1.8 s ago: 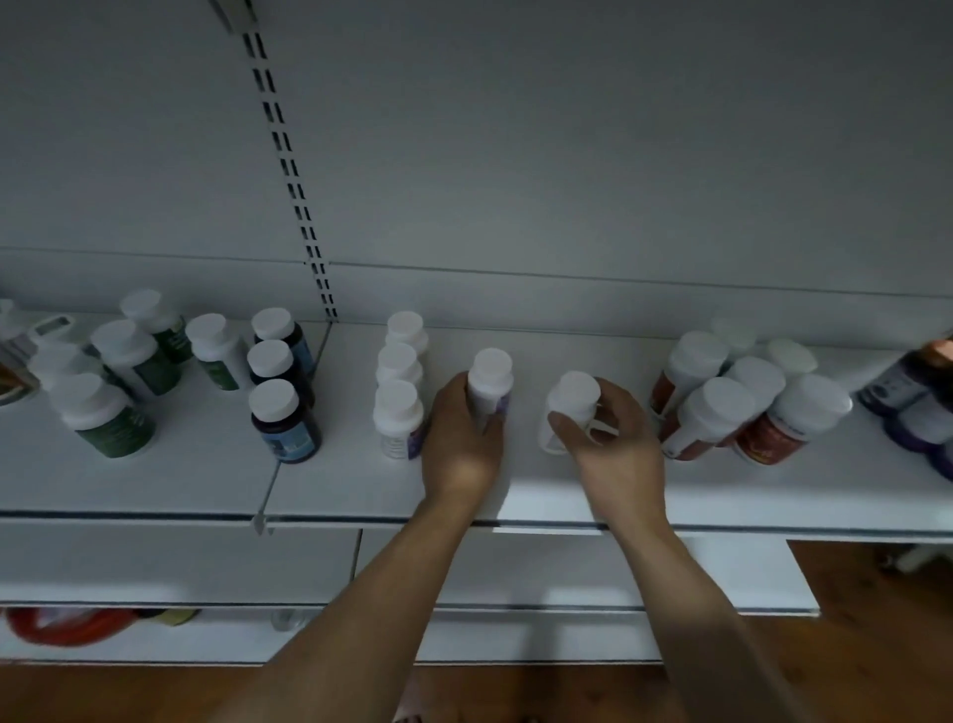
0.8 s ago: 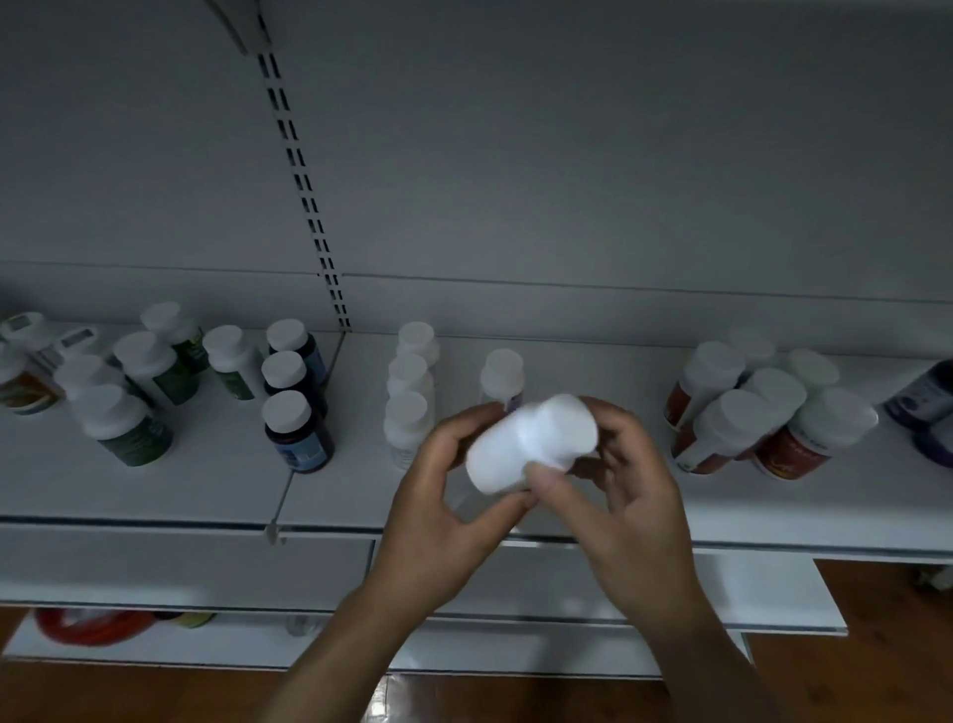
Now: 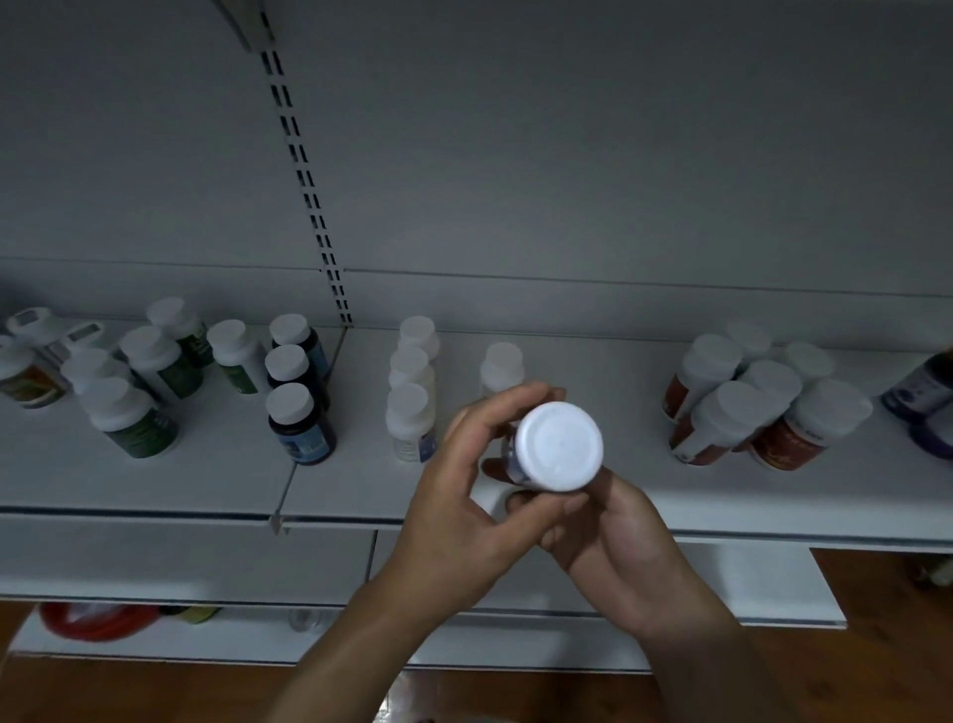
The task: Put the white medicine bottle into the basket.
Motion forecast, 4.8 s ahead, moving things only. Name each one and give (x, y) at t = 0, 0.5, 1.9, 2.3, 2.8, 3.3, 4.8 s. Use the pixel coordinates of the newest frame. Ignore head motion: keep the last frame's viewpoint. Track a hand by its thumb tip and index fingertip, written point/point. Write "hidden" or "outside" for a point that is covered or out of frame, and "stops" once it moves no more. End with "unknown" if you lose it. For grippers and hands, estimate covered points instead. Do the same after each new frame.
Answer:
small white bottle with blue label: (548, 449) (534, 444) (558, 443) (557, 438) (549, 426) (550, 446) (506, 401)
white bottle with red-brown label: (718, 423) (718, 423) (718, 423) (718, 423) (718, 423) (718, 423) (696, 469)
left hand: (574, 488)/(543, 379) (528, 485)/(505, 402) (535, 470)/(514, 397) (537, 465)/(515, 397) (531, 446)/(522, 422) (574, 479)/(550, 414) (706, 512)/(677, 435)
right hand: (552, 450)/(509, 439) (607, 444)/(578, 394) (593, 417)/(565, 409) (586, 428)/(576, 399) (580, 441)/(566, 396) (546, 460)/(566, 401) (706, 458)/(730, 409)

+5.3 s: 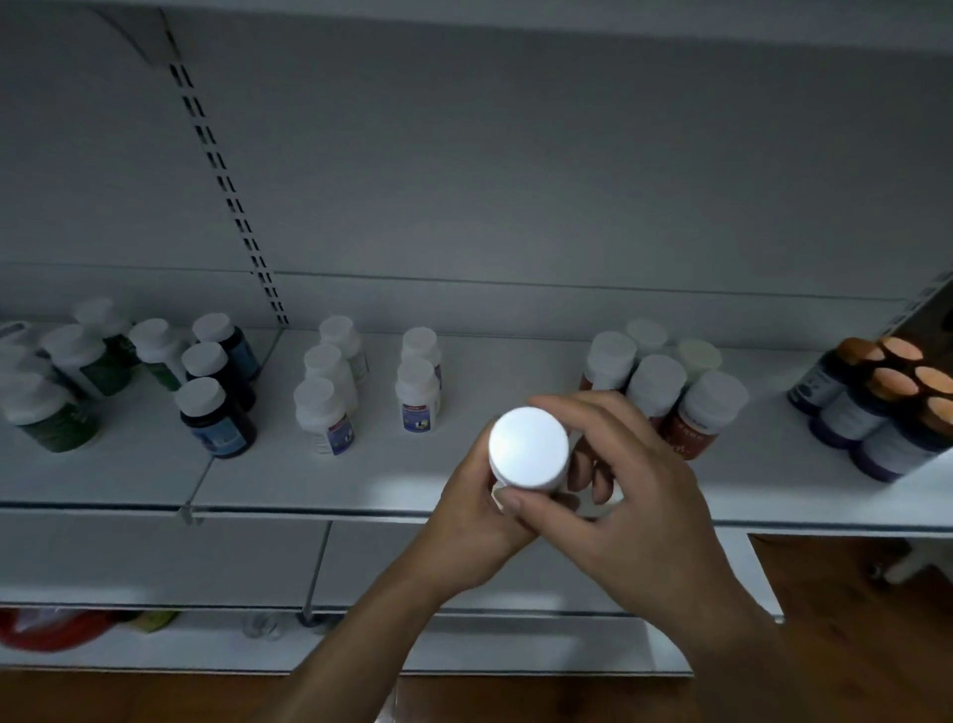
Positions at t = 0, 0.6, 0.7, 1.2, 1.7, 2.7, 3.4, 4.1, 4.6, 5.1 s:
white bottle with red-brown label: (529, 461) (590, 455) (615, 452) (705, 443) (704, 421) (693, 398) (695, 407) (723, 442) (867, 540) outside
left hand: (547, 502)/(536, 452) (613, 477)/(570, 389) (653, 469)/(609, 371) (732, 474)/(693, 381) (681, 451)/(628, 373) (655, 419)/(604, 361) (657, 410)/(612, 359) (656, 415)/(642, 378) (765, 528)/(716, 482) outside
right hand: (505, 495)/(522, 403) (630, 426)/(577, 426) (640, 427)/(576, 427) (680, 420)/(659, 422) (700, 425)/(679, 402) (690, 433)/(670, 387) (679, 447)/(652, 399) (680, 498)/(670, 439) (809, 554)/(791, 511) outside

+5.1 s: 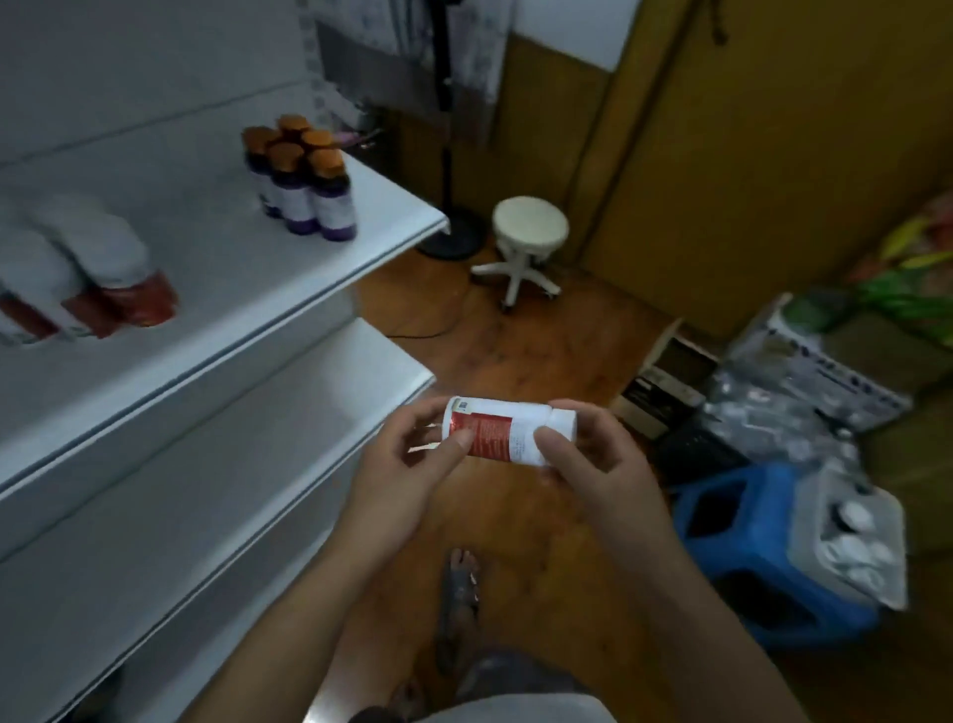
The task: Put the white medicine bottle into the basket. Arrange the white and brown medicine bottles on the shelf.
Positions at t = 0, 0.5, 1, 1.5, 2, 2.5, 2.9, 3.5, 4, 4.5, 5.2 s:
white bottle with red-brown label: (509, 432) (915, 574) outside (949, 518) (907, 531) outside hidden hidden hidden hidden hidden
white bottle with red-brown label: (122, 271) (122, 271) (122, 271) (122, 271) (122, 271) (122, 271) (122, 271) (122, 271) (139, 271) outside outside
left hand: (463, 429)/(456, 397) (787, 549)/(791, 529) outside/(946, 521) (921, 513)/(898, 497) (893, 515)/(869, 500) (869, 475)/(833, 451) (625, 471)/(582, 439) (171, 513)/(98, 487) (101, 363)/(52, 350) (54, 346)/outside outside
right hand: (532, 431)/(542, 402) (880, 568)/(900, 551) outside (918, 521)/(932, 513) (885, 533)/(892, 525) (861, 469)/(858, 457) (648, 364)/(640, 333) (165, 337)/(171, 290) (111, 280)/(129, 250) outside outside

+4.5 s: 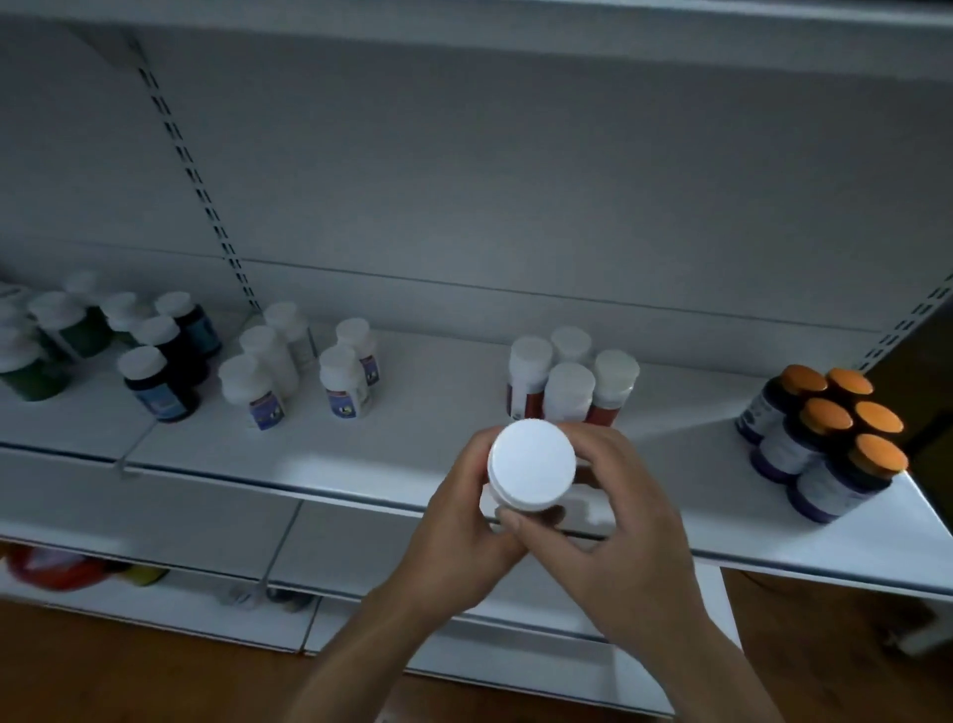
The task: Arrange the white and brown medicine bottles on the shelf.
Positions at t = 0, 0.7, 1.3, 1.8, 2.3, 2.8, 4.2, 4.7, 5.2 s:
white bottle with red-brown label: (530, 471) (477, 443) (476, 432) (481, 426) (492, 422) (491, 424) (485, 443) (483, 435) (457, 415)
left hand: (559, 513)/(534, 435) (463, 478)/(442, 385) (470, 462)/(450, 356) (445, 459)/(436, 381) (454, 445)/(452, 388) (443, 438)/(453, 387) (443, 433)/(466, 423) (457, 438)/(477, 432) (477, 456)/(461, 410)
right hand: (507, 512)/(542, 427) (526, 425)/(485, 421) (518, 420)/(467, 411) (520, 412)/(508, 400) (523, 415)/(529, 384) (517, 418)/(528, 383) (505, 436)/(516, 401) (499, 428)/(509, 392) (530, 397)/(564, 368)

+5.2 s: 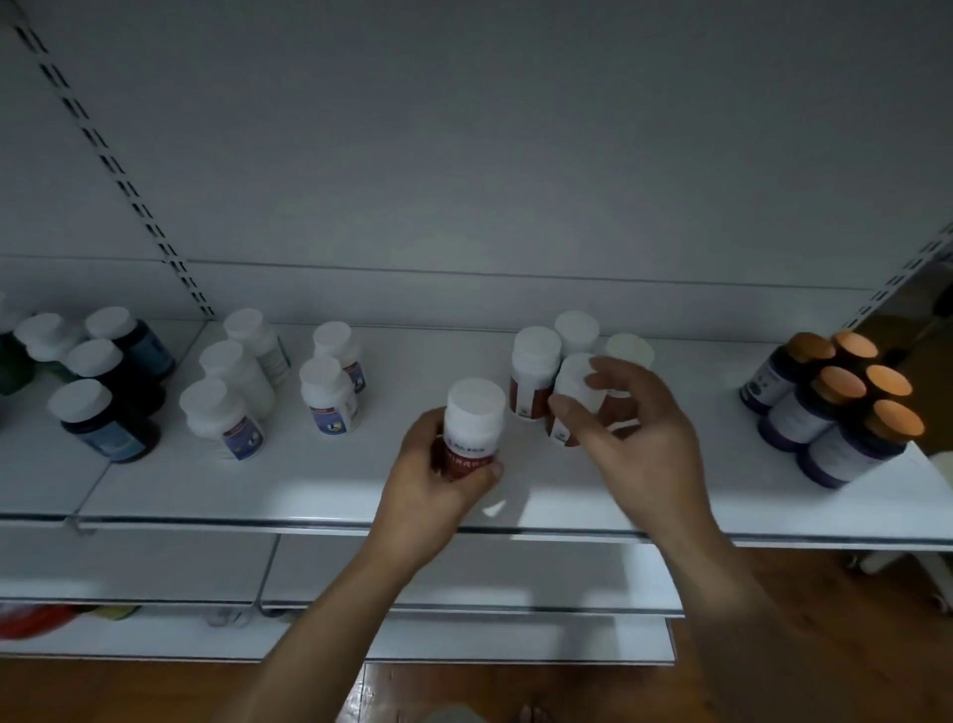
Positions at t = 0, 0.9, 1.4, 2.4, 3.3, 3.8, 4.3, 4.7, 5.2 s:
white bottle with red-brown label: (472, 428) (474, 344) stops
white bottle with red-brown label: (575, 400) (566, 422) (506, 440) (566, 438) (542, 438) (536, 443) (533, 442) (533, 444) (543, 451)
left hand: (498, 468)/(475, 421) (490, 379)/(467, 333) (551, 483)/(521, 408) (590, 481)/(548, 365) (494, 438)/(483, 388) (497, 461)/(477, 382) (495, 454)/(479, 395) (488, 441)/(486, 405) (497, 467)/(485, 400)
right hand: (555, 403)/(587, 366) (557, 427)/(586, 395) (503, 445)/(532, 382) (566, 410)/(517, 397) (563, 450)/(568, 382) (575, 439)/(559, 397) (581, 437)/(567, 388) (583, 441)/(574, 385) (594, 422)/(573, 397)

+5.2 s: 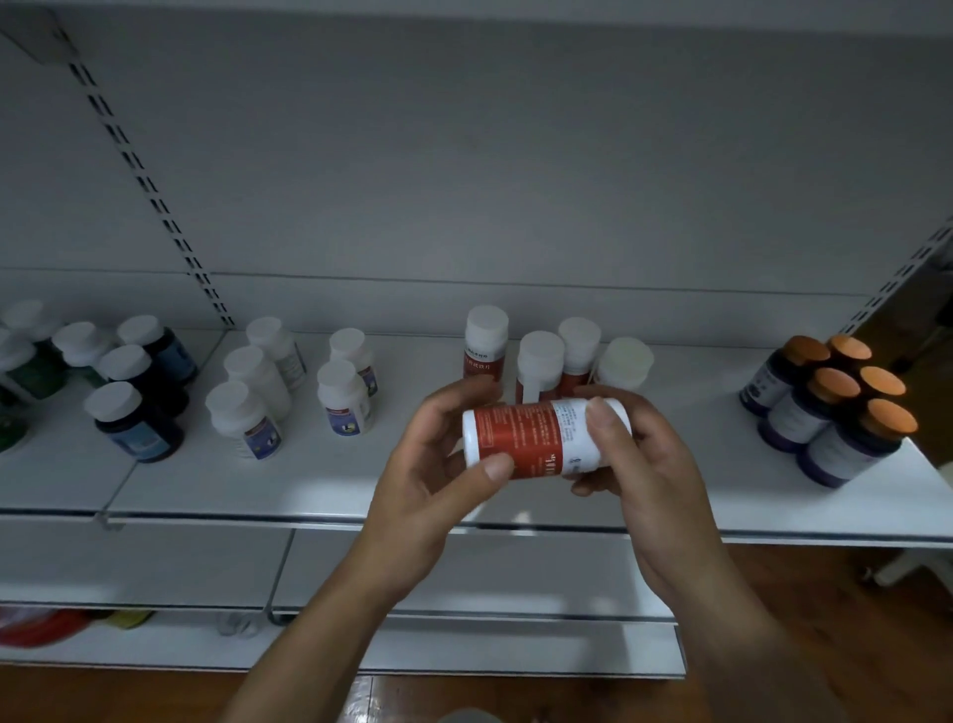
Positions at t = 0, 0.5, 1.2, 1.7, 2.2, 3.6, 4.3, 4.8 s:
white bottle with red-brown label: (546, 438) (547, 421) (548, 425) (494, 433) (469, 376) (469, 364) stops
white bottle with red-brown label: (538, 370) (538, 370) (538, 370) (538, 370) (530, 370) (537, 421) (557, 438) (539, 431)
left hand: (504, 453)/(493, 394) (496, 448)/(490, 388) (480, 421)/(514, 428) (519, 469)/(494, 421) (488, 404)/(474, 370) (542, 472)/(512, 392) (581, 485)/(550, 388) (529, 460)/(495, 383)
right hand: (594, 412)/(575, 391) (587, 411)/(576, 380) (577, 412)/(569, 387) (521, 391)/(530, 372) (524, 353)/(540, 319) (552, 440)/(566, 388) (560, 426)/(525, 417) (581, 422)/(582, 386)

